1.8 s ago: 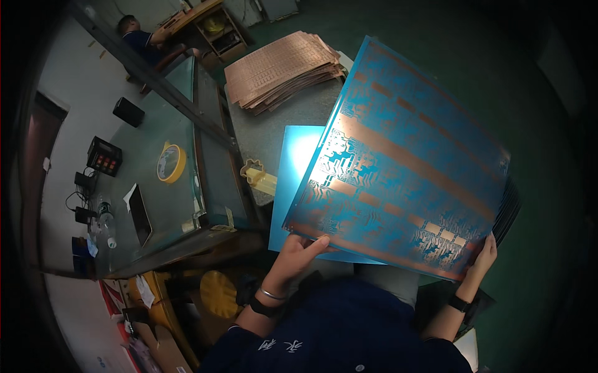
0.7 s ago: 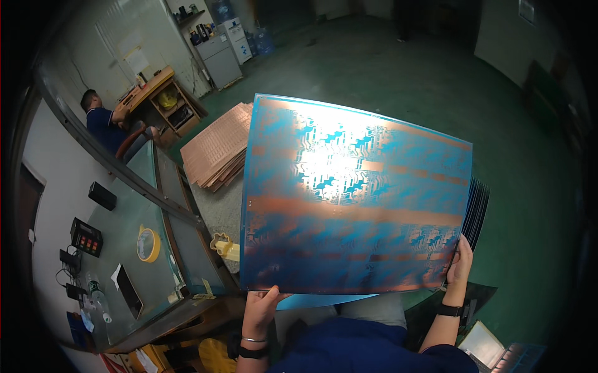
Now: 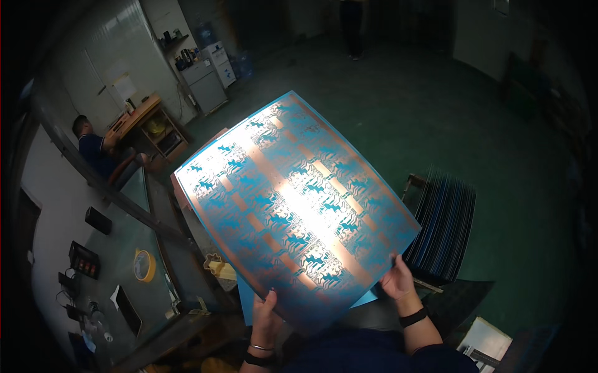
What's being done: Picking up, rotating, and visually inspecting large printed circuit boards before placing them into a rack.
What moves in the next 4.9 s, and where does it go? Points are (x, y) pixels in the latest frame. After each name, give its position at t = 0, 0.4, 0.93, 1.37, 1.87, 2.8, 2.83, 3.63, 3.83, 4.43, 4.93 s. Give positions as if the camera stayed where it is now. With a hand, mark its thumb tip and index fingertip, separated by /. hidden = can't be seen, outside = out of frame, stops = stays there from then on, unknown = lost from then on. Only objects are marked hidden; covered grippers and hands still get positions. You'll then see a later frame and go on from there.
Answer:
blue circuit board with copper traces: (299, 207) (318, 221) (314, 194) (309, 217) (310, 213) (325, 195) (327, 198) (488, 143) (489, 141) (477, 169) (435, 187)
left hand: (274, 291)/(273, 275) (239, 291)/(252, 280) (288, 297)/(288, 281) (247, 298)/(237, 281) (236, 296)/(225, 281) (281, 291)/(276, 276) (286, 293)/(280, 276) (294, 297)/(300, 288) (296, 297)/(301, 288) (299, 300)/(303, 292) (286, 300)/(288, 292)
right hand: (401, 255)/(386, 246) (407, 247)/(395, 237) (372, 260)/(365, 238) (424, 233)/(422, 221) (420, 251)/(414, 237) (328, 310)/(326, 287) (331, 305)/(330, 282) (464, 230)/(467, 219) (471, 229)/(473, 217) (475, 228)/(480, 218) (432, 225)/(440, 214)

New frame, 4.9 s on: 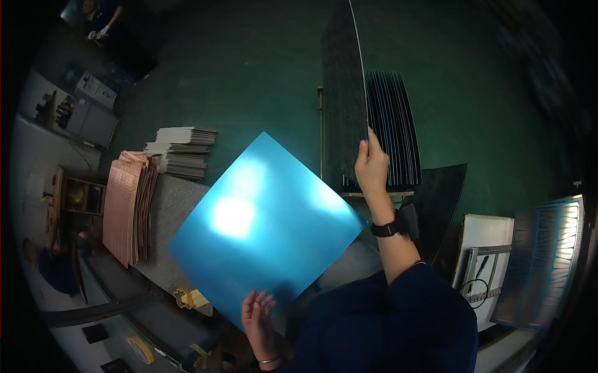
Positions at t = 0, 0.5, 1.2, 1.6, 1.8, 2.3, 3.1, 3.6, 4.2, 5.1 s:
blue circuit board with copper traces: (346, 98) (345, 117) (341, 116) (339, 110) (330, 110) (342, 128) hidden hidden hidden hidden
blue circuit board with copper traces: (264, 231) (264, 231) (264, 231) (264, 231) (264, 231) (264, 231) (263, 233) (255, 228) (215, 236) (268, 222)
left hand: (256, 304)/(254, 293) (257, 304)/(255, 295) (259, 307)/(257, 298) (259, 306)/(257, 296) (260, 305)/(258, 296) (252, 305)/(250, 297) (234, 306)/(224, 304) (228, 302)/(217, 301) (182, 334)/(175, 329) (214, 320)/(201, 300)
right hand: (363, 143)/(366, 126) (360, 158)/(362, 141) (352, 143)/(355, 118) (345, 143)/(345, 117) (334, 145)/(334, 120) (348, 153)/(345, 133) (318, 172)/(319, 169) (321, 158)/(321, 160) (347, 132)/(339, 116) (334, 191)/(312, 179)

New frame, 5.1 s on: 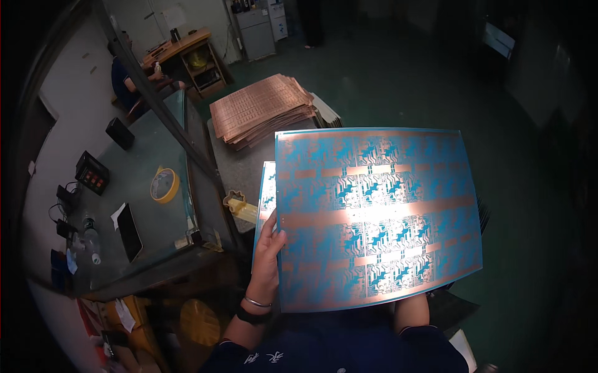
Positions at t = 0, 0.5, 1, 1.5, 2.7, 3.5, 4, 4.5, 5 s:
blue circuit board with copper traces: (378, 214) (397, 203) (390, 202) (398, 199) (380, 198) (373, 197) (346, 157) (343, 167) (347, 146)
left hand: (284, 232)/(284, 213) (314, 278)/(322, 268) (312, 272)/(320, 268) (306, 270)/(314, 268) (257, 253)/(264, 250) (241, 251)/(246, 239) (326, 259)/(319, 235) (259, 248)/(262, 235) (294, 263)/(303, 245)
right hand: (427, 233)/(422, 215) (436, 233)/(432, 216) (439, 228)/(434, 212) (435, 224)/(429, 206) (463, 211)/(451, 191) (454, 211)/(443, 195) (402, 232)/(398, 217) (440, 223)/(422, 208) (387, 227)/(381, 208)

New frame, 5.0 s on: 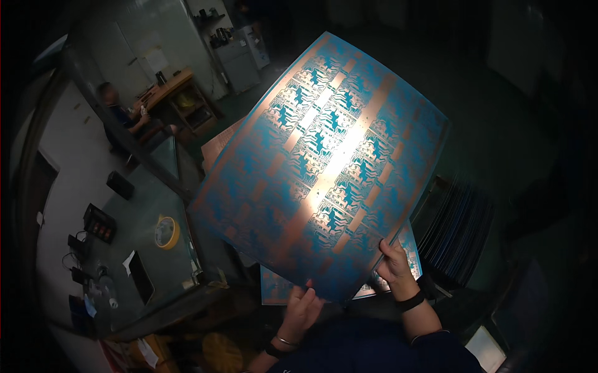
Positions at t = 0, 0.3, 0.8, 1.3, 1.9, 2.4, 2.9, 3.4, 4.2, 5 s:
blue circuit board with copper traces: (329, 170) (328, 191) (348, 208) (352, 212) (346, 209) (345, 209) (332, 211) (347, 207) (362, 196) (347, 212)
left hand: (295, 289)/(302, 271) (277, 280)/(273, 263) (279, 280)/(275, 263) (281, 282)/(284, 270) (252, 273)/(276, 262) (261, 269)/(277, 258) (258, 272)/(259, 262) (252, 276)/(247, 264) (251, 263)/(266, 246) (262, 270)/(270, 263)
right hand: (383, 241)/(376, 222) (447, 213)/(438, 201) (467, 226)/(462, 214) (468, 229)/(457, 220) (470, 228)/(460, 219) (468, 229)/(457, 222) (463, 228)/(451, 219) (472, 231)/(452, 220) (446, 248)/(438, 233) (423, 242)/(412, 226)

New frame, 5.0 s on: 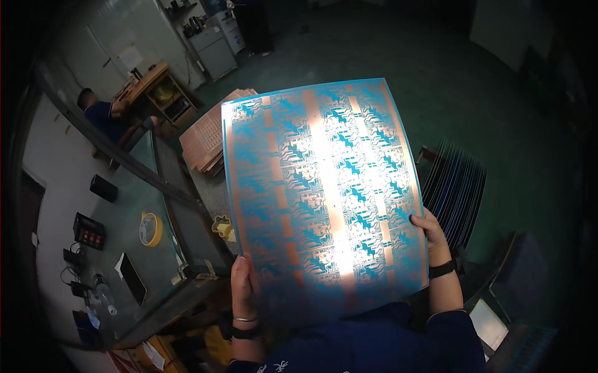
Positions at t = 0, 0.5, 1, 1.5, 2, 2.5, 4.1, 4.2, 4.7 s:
blue circuit board with copper traces: (329, 191) (318, 162) (327, 202) (338, 200) (332, 202) (332, 181) (336, 176) (336, 177) (330, 174)
left hand: (247, 259)/(255, 251) (290, 272)/(291, 253) (263, 267)/(255, 250) (277, 267)/(268, 248) (269, 265)/(261, 246) (260, 274)/(264, 248) (282, 276)/(276, 252) (281, 276)/(274, 252) (264, 277)/(261, 255)
right hand: (413, 218)/(399, 201) (383, 224)/(374, 206) (443, 207)/(438, 198) (441, 210)/(436, 205) (441, 210)/(432, 201) (442, 211)/(435, 200) (443, 212)/(437, 202) (443, 212)/(437, 202) (434, 213)/(430, 199)

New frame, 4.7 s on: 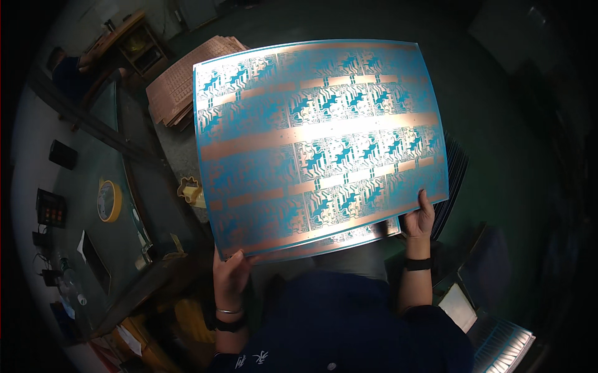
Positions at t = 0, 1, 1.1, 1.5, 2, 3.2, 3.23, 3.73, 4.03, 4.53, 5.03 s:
blue circuit board with copper traces: (320, 135) (312, 138) (312, 142) (319, 122) (355, 136) (429, 160) (431, 164) (459, 173) (461, 176) (436, 186) (390, 176)
left hand: (240, 254)/(234, 227) (228, 238)/(224, 224) (224, 240)/(218, 221) (277, 233)/(271, 206) (277, 214)/(275, 194) (264, 193)/(268, 176) (265, 191)/(269, 176) (341, 180)/(339, 171) (345, 180)/(344, 174) (314, 171)/(316, 169) (274, 181)/(279, 187)
right hand: (424, 191)/(420, 176) (442, 194)/(422, 173) (445, 193)/(422, 175) (401, 191)/(391, 178) (460, 221)/(450, 204) (480, 253)/(483, 233) (478, 257)/(481, 236) (479, 255)/(483, 231) (478, 258)/(483, 235) (460, 274)/(466, 255) (463, 267)/(458, 249)

